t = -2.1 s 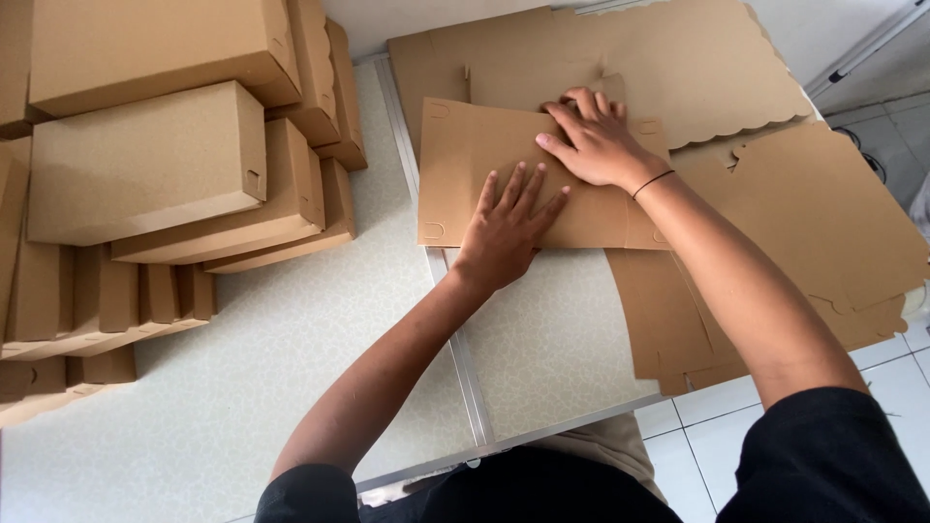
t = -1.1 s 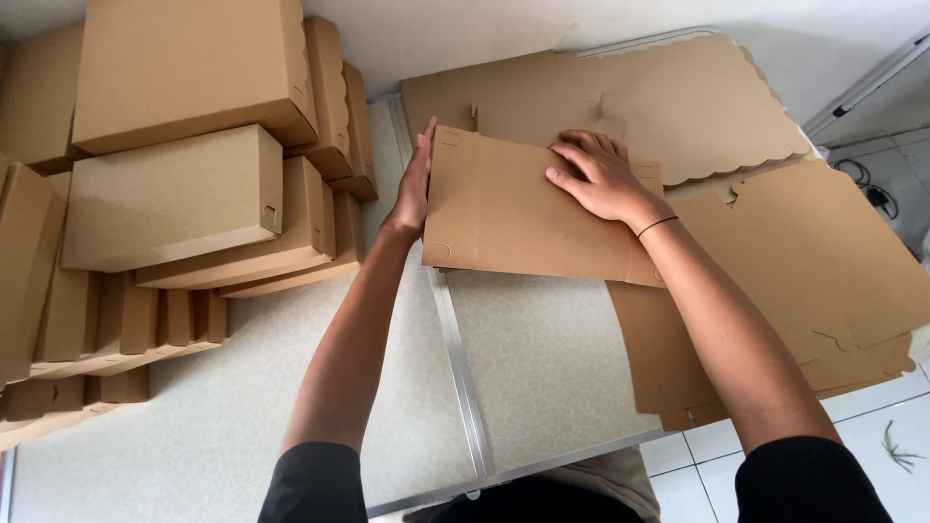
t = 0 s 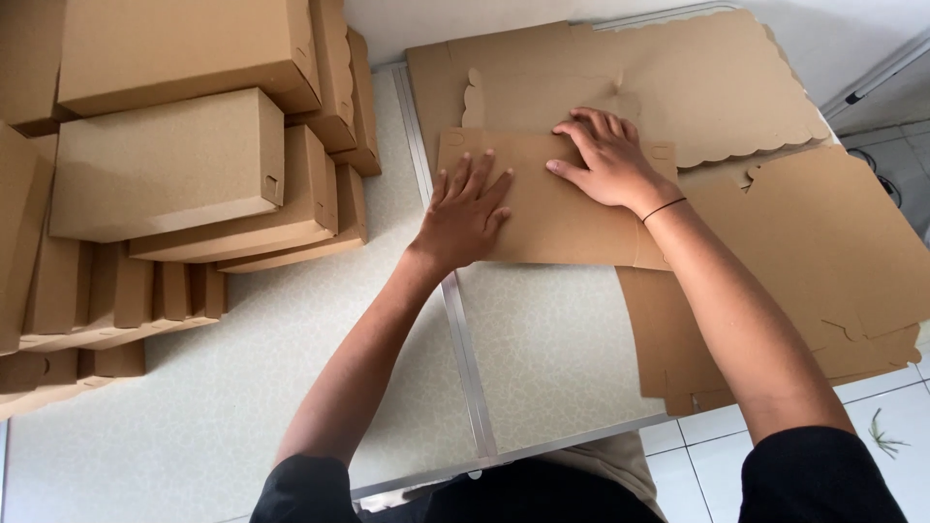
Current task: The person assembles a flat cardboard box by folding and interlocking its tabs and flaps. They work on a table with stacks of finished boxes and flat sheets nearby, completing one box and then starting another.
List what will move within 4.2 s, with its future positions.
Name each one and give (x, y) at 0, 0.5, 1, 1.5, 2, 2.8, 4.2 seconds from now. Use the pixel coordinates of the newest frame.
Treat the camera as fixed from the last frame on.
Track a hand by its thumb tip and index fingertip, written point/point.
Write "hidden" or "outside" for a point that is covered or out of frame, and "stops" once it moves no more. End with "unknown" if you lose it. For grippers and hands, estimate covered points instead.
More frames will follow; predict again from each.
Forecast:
brown cardboard box blank with scalloped edges: (549, 195) (552, 193) (561, 185) (569, 179) (567, 186) (559, 182) (511, 234)
left hand: (510, 209)/(510, 174) (513, 221)/(506, 180) (553, 262)/(544, 188) (561, 271)/(546, 188) (557, 272)/(554, 197) (540, 251)/(565, 216) (436, 249)/(472, 154)
right hand: (553, 163)/(557, 132) (538, 224)/(553, 177) (586, 226)/(617, 163) (658, 271)/(653, 229) (671, 266)/(697, 270) (638, 257)/(631, 228) (603, 448)/(547, 324)

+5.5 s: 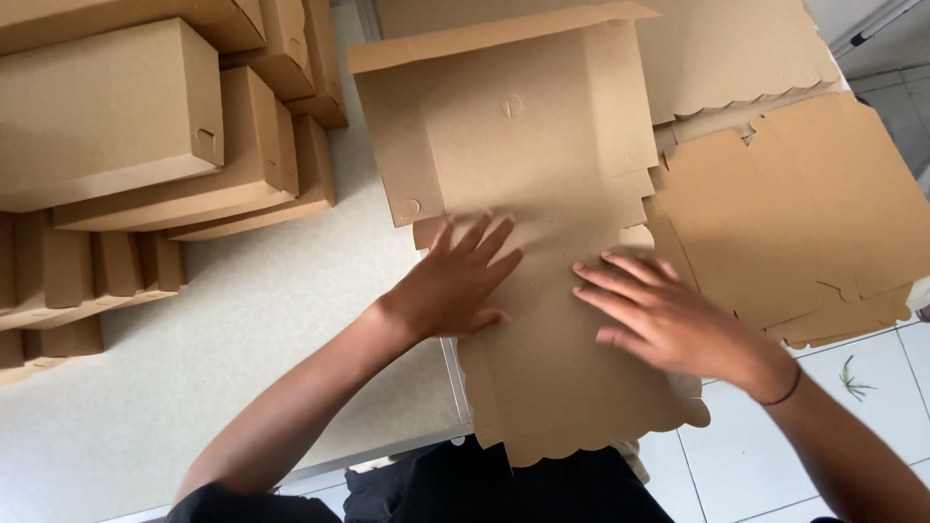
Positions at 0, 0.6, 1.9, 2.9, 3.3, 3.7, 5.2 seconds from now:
brown cardboard box blank with scalloped edges: (545, 232) (534, 253) (526, 152) (510, 161) (510, 159) (590, 162) (522, 151)
left hand: (503, 331)/(518, 254) (461, 331)/(487, 318) (513, 251)/(551, 193) (506, 269)/(512, 178) (479, 216)/(398, 117) (494, 237)/(414, 105) (423, 245)/(290, 210)
right hand: (604, 338)/(579, 290) (672, 271)/(609, 270) (590, 219)/(609, 165) (491, 308)/(505, 219) (610, 202)/(664, 137) (624, 293)/(695, 257) (600, 255)/(589, 258)

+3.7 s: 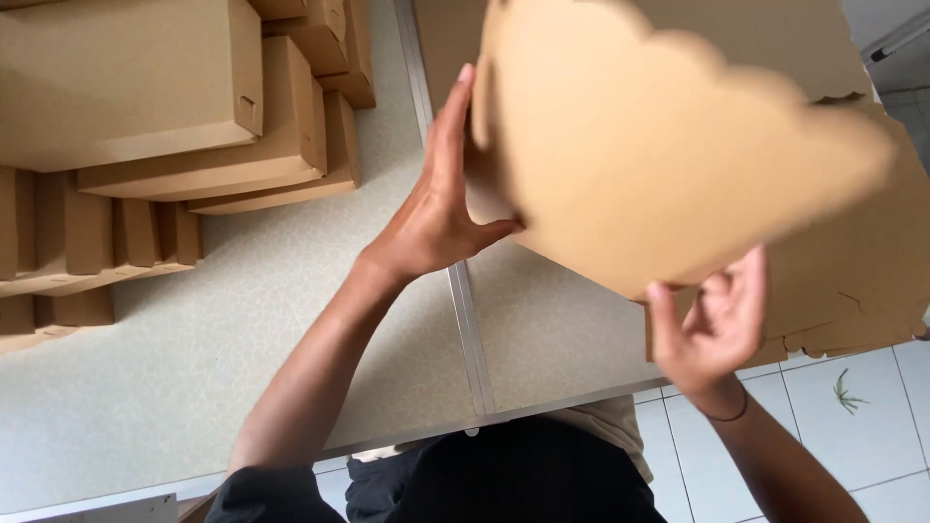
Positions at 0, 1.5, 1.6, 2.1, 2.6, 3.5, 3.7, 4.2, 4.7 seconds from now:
brown cardboard box blank with scalloped edges: (632, 153) (562, 137) (563, 128) (583, 116) (569, 106) (592, 81) (603, 81) (595, 86) (579, 88)
left hand: (525, 224)/(460, 81) (453, 228)/(321, 184) (453, 237)/(308, 185) (435, 236)/(420, 230) (451, 215)/(455, 217) (470, 177)/(471, 195) (454, 187)/(463, 201) (449, 194)/(450, 200) (466, 187)/(470, 193)
right hand: (651, 288)/(730, 255) (630, 249)/(618, 251) (645, 235)/(636, 242) (678, 196)/(667, 205) (508, 208)/(503, 219) (503, 204)/(508, 213) (491, 206)/(495, 217) (476, 204)/(475, 219) (478, 190)/(475, 208)

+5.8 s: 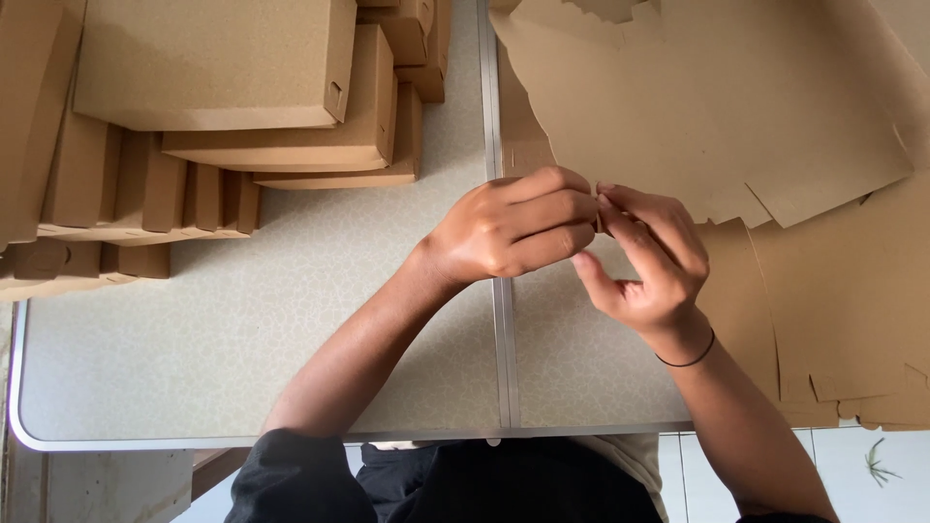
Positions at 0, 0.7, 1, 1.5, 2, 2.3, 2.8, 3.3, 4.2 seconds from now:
brown cardboard box blank with scalloped edges: (697, 109) (674, 115) (678, 118) (699, 141) (666, 206) (587, 194) (582, 182) stops
left hand: (598, 212)/(586, 234) (593, 200)/(575, 203) (568, 199)/(573, 166) (572, 191)/(573, 222) (535, 331)/(535, 340) (527, 365)/(510, 374) (538, 326)/(511, 327) (561, 359)/(615, 325) (539, 323)/(569, 288)
right hand: (586, 238)/(596, 207) (602, 234)/(618, 258) (617, 233)/(623, 267) (634, 278)/(674, 297) (627, 385)/(616, 400) (620, 368)/(615, 370) (612, 345)/(609, 343) (613, 333)/(615, 325) (609, 318)/(628, 314)

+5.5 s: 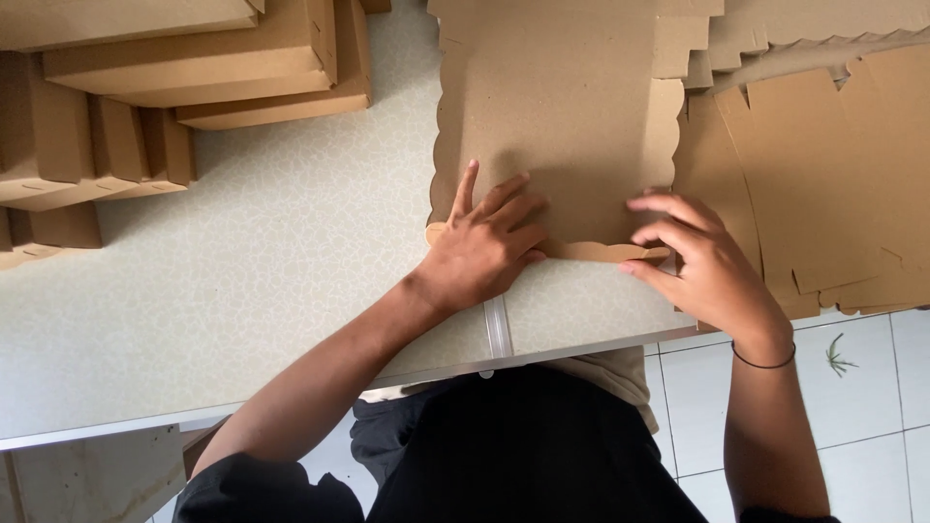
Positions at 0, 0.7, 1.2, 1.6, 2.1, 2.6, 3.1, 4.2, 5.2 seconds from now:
brown cardboard box blank with scalloped edges: (559, 80) (699, 65) (656, 35) (657, 25) (659, 35) (661, 39) (653, 41) stops
left hand: (545, 250)/(538, 234) (527, 205)/(529, 191) (487, 181)/(489, 179) (506, 163)/(501, 168) (499, 165)/(497, 171) (474, 175)/(483, 171) (470, 170)/(480, 169) (475, 167)/(492, 169) (479, 168)/(488, 176)
right hand: (621, 268)/(636, 248) (547, 212)/(539, 220) (517, 169)/(513, 178) (525, 178)/(521, 186) (519, 168)/(517, 180) (510, 169)/(504, 187) (498, 164)/(496, 188) (497, 161)/(498, 185) (501, 162)/(501, 180)

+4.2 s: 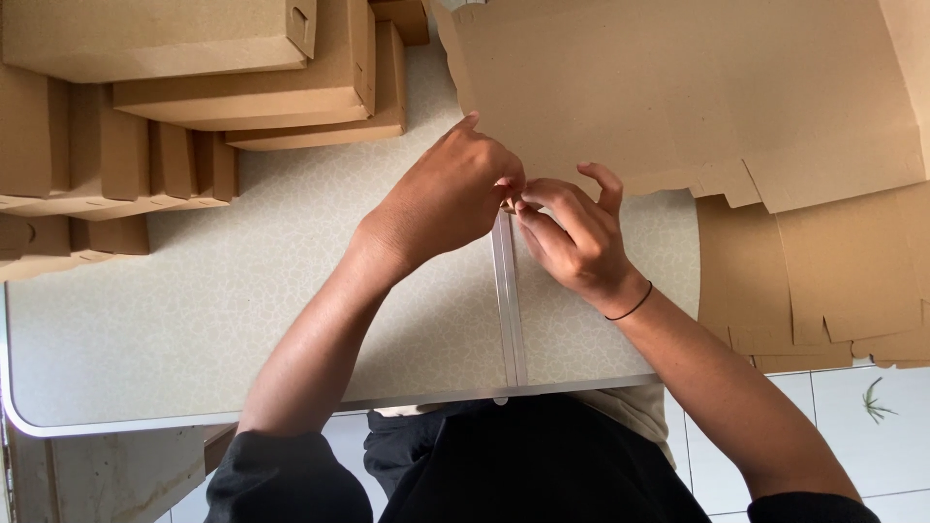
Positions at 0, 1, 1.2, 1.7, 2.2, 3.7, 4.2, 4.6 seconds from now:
brown cardboard box blank with scalloped edges: (680, 87) (680, 87) (676, 88) (674, 82) (687, 69) (670, 117) stops
left hand: (501, 198)/(518, 201) (505, 199)/(514, 207) (503, 200)/(516, 207) (506, 201)/(530, 196) (550, 193)/(564, 188) (610, 263)/(624, 258) (602, 257)/(616, 256) (603, 260)/(620, 253)
right hand: (523, 194)/(523, 218) (526, 195)/(526, 212) (524, 199)/(525, 217) (527, 199)/(521, 213) (574, 235)/(594, 246) (625, 262)/(621, 283) stops

